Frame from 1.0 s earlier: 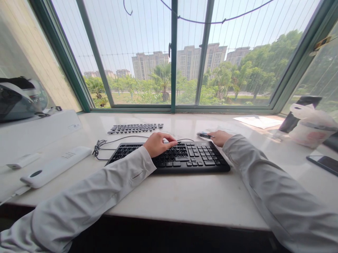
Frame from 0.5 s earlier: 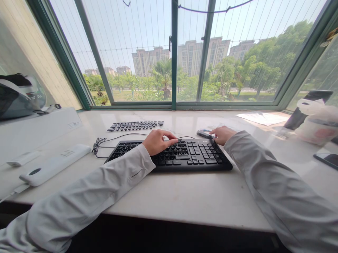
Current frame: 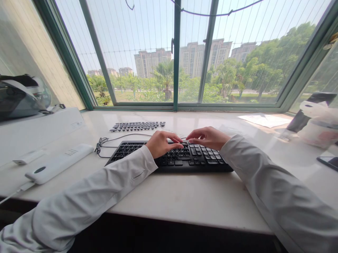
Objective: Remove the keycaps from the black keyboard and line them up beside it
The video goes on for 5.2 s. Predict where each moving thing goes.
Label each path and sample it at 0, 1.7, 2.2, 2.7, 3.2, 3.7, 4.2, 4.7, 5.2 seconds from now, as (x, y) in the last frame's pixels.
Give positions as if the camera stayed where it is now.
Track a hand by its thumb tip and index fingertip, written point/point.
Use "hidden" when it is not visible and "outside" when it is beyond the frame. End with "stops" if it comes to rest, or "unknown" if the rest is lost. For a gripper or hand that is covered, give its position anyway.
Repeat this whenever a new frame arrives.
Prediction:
right hand: (189, 142)/(187, 141) (196, 153)/(187, 161) (195, 146)/(187, 150) (199, 149)/(186, 155) (199, 150)/(187, 157) (196, 150)/(185, 155) (194, 150)/(182, 155) (199, 150)/(186, 160) (204, 135)/(192, 138)

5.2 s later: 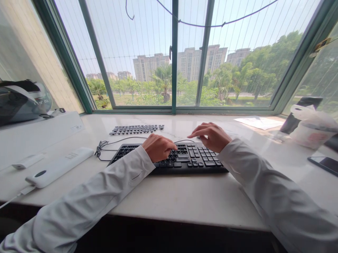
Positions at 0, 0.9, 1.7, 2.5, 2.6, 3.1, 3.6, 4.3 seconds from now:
black keycap puller tool: (203, 130) (202, 118) (198, 126) (193, 133) (194, 133) (194, 133) (193, 134) (187, 134)
left hand: (168, 147)/(176, 150) (170, 147)/(178, 150) (187, 150)/(183, 155) (183, 154)/(184, 155) (183, 154)/(184, 155) (185, 154)/(185, 154) (187, 152)/(185, 151) (181, 153)/(180, 154)
right hand: (201, 137)/(190, 140) (200, 114)/(199, 121) (189, 126)/(193, 124) (184, 130)/(188, 133) (184, 130)/(189, 133) (185, 129)/(189, 133) (187, 130)/(190, 135) (179, 133)/(183, 137)

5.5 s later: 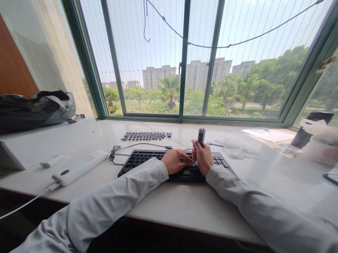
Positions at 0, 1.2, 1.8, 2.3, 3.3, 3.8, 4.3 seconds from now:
left hand: (193, 164)/(194, 163) (188, 161)/(183, 164) (193, 164)/(193, 162) (191, 165)/(193, 163) (189, 163)/(191, 163) (190, 161)/(189, 161) (192, 165)/(189, 166)

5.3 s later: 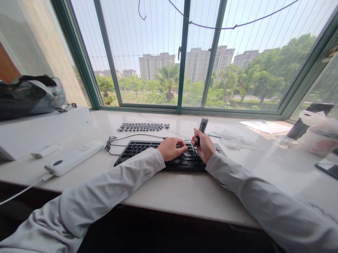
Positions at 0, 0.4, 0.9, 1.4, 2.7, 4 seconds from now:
left hand: (188, 148)/(185, 150) (186, 153)/(182, 155) (191, 157)/(191, 154) (190, 157)/(189, 154) (192, 147)/(184, 151) (187, 152)/(182, 154)
right hand: (192, 127)/(196, 134) (187, 131)/(192, 140) (188, 131)/(194, 142) unknown

